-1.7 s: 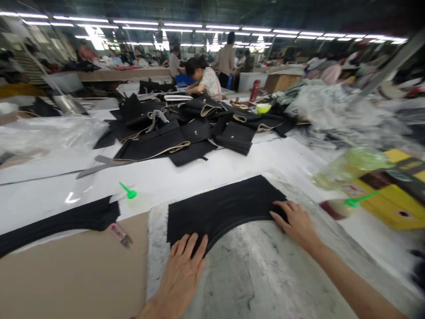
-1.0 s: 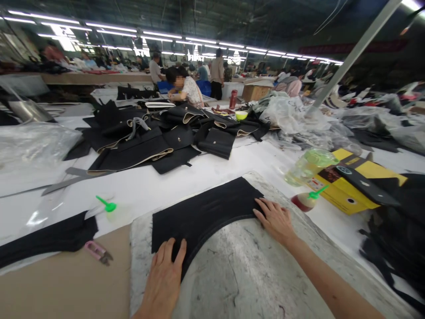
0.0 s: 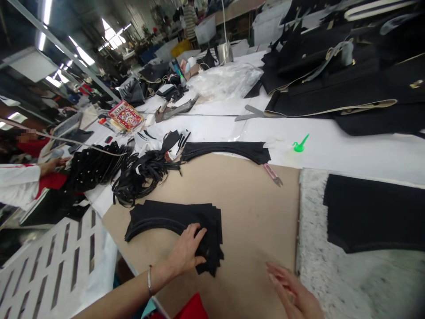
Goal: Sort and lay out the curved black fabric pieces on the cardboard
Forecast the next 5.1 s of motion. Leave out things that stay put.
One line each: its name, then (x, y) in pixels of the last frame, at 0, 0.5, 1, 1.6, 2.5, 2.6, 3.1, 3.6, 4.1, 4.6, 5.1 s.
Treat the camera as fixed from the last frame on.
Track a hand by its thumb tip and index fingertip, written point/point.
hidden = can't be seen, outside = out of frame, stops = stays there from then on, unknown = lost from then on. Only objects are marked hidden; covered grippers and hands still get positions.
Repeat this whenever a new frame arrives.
curved black fabric piece: (171, 218) (169, 219) (171, 221) (164, 217) (155, 213) (153, 212) (179, 201) (206, 183) (217, 189) (209, 184) (207, 184)
left hand: (202, 261)/(206, 232) (201, 257)/(205, 246) (196, 255)/(202, 253) (190, 240)/(191, 246) (175, 233)/(179, 240) (171, 228)/(177, 236) (145, 201)/(145, 198) (172, 182)/(172, 183) (178, 188)/(177, 189) (172, 189)/(171, 184) (176, 167)/(181, 165)
right hand: (276, 283)/(271, 270) (227, 264)/(223, 259) (223, 267)/(220, 265) (198, 252)/(203, 253) unknown

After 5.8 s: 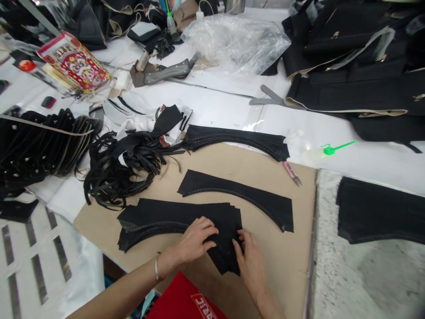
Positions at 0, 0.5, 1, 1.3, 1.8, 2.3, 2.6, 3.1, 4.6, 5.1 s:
curved black fabric piece: (179, 217) (179, 218) (179, 218) (179, 216) (184, 220) (234, 203) (241, 189) (241, 188) (245, 195) (234, 190)
left hand: (214, 241)/(217, 233) (216, 237)/(218, 240) (210, 220)/(213, 222) (208, 225)/(215, 225) (181, 218)/(191, 226) (178, 194)/(175, 191) (194, 191)/(189, 186) (191, 183)/(187, 183) (186, 188)/(184, 189) (187, 187)/(185, 188)
right hand: (237, 240)/(236, 234) (239, 255)/(233, 249) (228, 258)/(226, 246) (240, 239)/(227, 236) (223, 237)/(223, 229) (294, 230)/(288, 224) (291, 211)/(287, 209) (296, 211)/(292, 212) unknown

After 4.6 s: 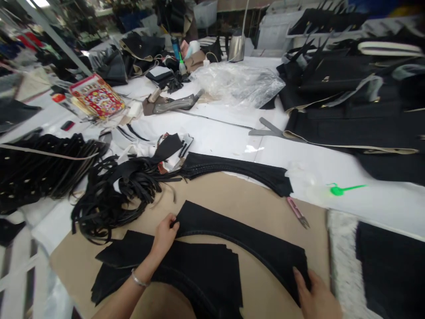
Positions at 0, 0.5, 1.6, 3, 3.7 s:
curved black fabric piece: (242, 235) (234, 230) (243, 234) (242, 229) (234, 235)
left hand: (176, 222)/(173, 224) (178, 221)/(175, 222) (183, 223)/(189, 212) (201, 228)/(211, 219) (196, 305)/(202, 292)

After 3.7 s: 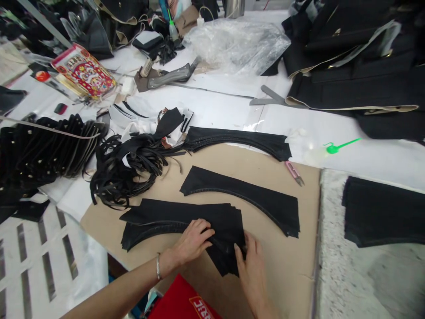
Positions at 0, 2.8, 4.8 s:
curved black fabric piece: (181, 216) (228, 228) (243, 188)
left hand: (210, 244)/(214, 236) (179, 204)/(178, 202) (191, 186)/(189, 184)
right hand: (239, 245)/(241, 233) (298, 253)/(292, 242) (292, 216)/(298, 211)

